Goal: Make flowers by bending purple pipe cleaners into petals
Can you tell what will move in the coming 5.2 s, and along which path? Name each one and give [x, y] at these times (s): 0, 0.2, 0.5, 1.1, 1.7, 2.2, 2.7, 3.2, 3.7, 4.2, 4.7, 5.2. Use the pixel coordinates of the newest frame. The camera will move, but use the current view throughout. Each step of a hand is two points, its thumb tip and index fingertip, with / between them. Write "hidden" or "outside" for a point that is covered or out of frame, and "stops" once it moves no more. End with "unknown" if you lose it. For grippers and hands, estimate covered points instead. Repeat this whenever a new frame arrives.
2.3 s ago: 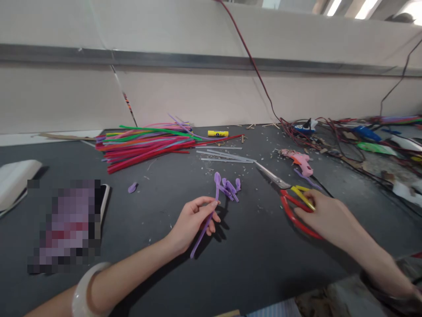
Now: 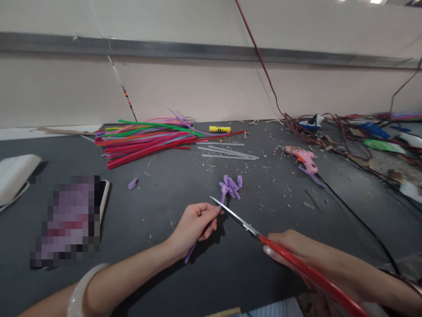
red and yellow scissors: hidden [271, 239] [279, 237] [297, 192] stops
long purple pipe cleaner: [202, 232] [197, 241] hidden hidden hidden [201, 182] stops
bunch of purple pipe cleaner petals: [231, 186] [231, 186] [231, 186] [231, 186] [226, 189] [222, 188] [222, 187] [223, 194] [222, 190] [225, 189] [226, 186] [223, 195]
left hand: [222, 207]/[220, 217] [224, 208]/[219, 224] [213, 205]/[213, 208] [222, 194]/[224, 183] [216, 201]/[216, 191] [217, 197]/[217, 180] [218, 193]/[222, 189] [218, 195]/[221, 192] [223, 196]/[226, 200] [225, 195]/[227, 205] [225, 194]/[227, 205] [225, 204]/[218, 202]

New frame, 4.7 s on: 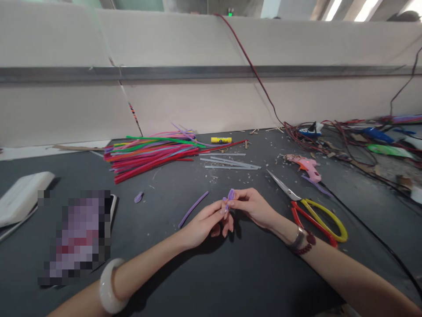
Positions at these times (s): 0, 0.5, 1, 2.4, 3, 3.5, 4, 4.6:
bunch of purple pipe cleaner petals: [229, 200] [227, 208] [221, 202] [224, 202] [224, 206] [224, 206] [224, 207] [227, 207]
left hand: [229, 207]/[231, 218] [229, 216]/[222, 215] [219, 211]/[218, 214] [229, 215]/[224, 212] [231, 218]/[225, 219] [231, 218]/[227, 216] stops
right hand: [228, 205]/[229, 208] [237, 187]/[235, 188] [245, 177]/[245, 173] [227, 200]/[224, 201] [227, 201]/[227, 201] [228, 202]/[228, 201] [225, 207]/[224, 203] [226, 205]/[226, 207]

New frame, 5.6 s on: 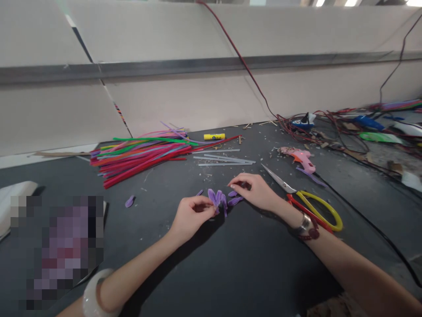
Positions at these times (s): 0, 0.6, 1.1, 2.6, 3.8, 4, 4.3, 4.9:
bunch of purple pipe cleaner petals: [217, 199] [213, 196] [213, 196] [218, 200] [211, 190] [213, 193] [212, 194] [216, 195]
left hand: [218, 209]/[218, 208] [216, 207]/[216, 204] [216, 205]/[214, 202] [219, 207]/[223, 204] [212, 198]/[211, 197] [215, 201]/[215, 199] stops
right hand: [234, 184]/[230, 186] [228, 205]/[224, 205] [227, 203]/[220, 204] [226, 204]/[217, 200] [226, 200]/[220, 188] [222, 202]/[217, 199] [221, 208]/[212, 202] [224, 201]/[220, 199]

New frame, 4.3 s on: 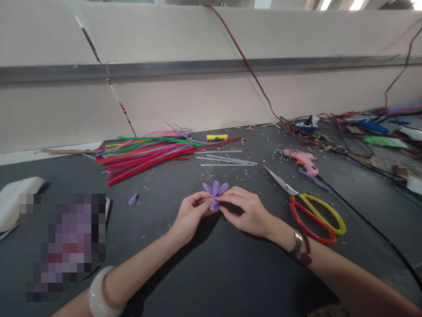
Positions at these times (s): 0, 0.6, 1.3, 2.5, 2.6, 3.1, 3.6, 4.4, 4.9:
single purple pipe cleaner petal: [246, 181] [246, 181] [246, 181] [246, 181] [244, 181] [241, 175] [226, 191] [227, 198] [227, 200]
right hand: [223, 208]/[215, 202] [226, 201]/[222, 199] [228, 201]/[222, 198] [239, 185]/[231, 179] [247, 181]/[242, 178] [241, 183]/[237, 181] [223, 203]/[220, 198] [224, 201]/[223, 200] [223, 202]/[222, 204]

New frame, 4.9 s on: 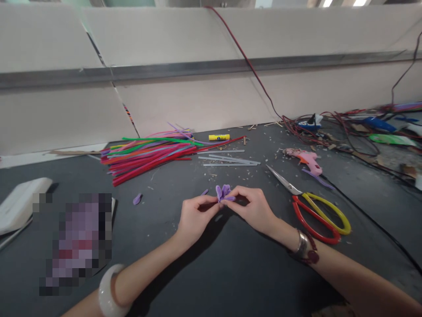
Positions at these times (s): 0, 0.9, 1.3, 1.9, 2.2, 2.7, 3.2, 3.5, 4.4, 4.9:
bunch of purple pipe cleaner petals: [224, 194] [233, 211] [225, 206] [222, 207] [222, 209] [221, 207] stops
left hand: [223, 205]/[223, 202] [227, 215]/[227, 213] [220, 209]/[219, 213] [218, 208]/[215, 212] [218, 210]/[214, 215] [218, 209]/[214, 215] [218, 209]/[216, 214] [218, 208]/[216, 213] [214, 206]/[213, 209] [215, 206]/[215, 209]
right hand: [226, 202]/[225, 204] [229, 199]/[229, 198] [232, 208]/[227, 195] [232, 207]/[228, 203] [230, 211]/[227, 208] [230, 208]/[221, 206] [231, 205]/[225, 210] [230, 206]/[224, 210] [233, 206]/[225, 193] [231, 207]/[228, 204]

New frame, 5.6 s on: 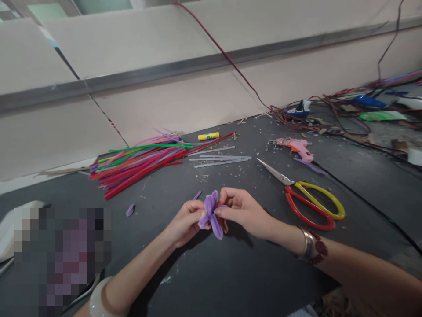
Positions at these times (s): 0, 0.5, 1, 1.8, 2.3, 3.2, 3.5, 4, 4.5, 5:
bunch of purple pipe cleaner petals: [212, 214] [205, 204] [211, 197] [212, 194] [210, 196] [209, 199] [206, 205] [208, 206] [209, 206] [211, 203]
left hand: [209, 211]/[208, 219] [206, 206]/[206, 199] [210, 204]/[209, 203] [217, 211]/[217, 207] [207, 198]/[209, 185] [208, 199]/[200, 201] [206, 195]/[210, 190] [207, 198]/[209, 196] [207, 205]/[209, 203] [204, 198]/[210, 192]
right hand: [213, 212]/[223, 210] [212, 212]/[206, 207] [209, 207]/[204, 211] [215, 203]/[211, 206] [215, 204]/[208, 204] [214, 206]/[207, 201] [214, 210]/[207, 209] [213, 208]/[210, 210] [212, 209]/[211, 212] [214, 203]/[210, 205]

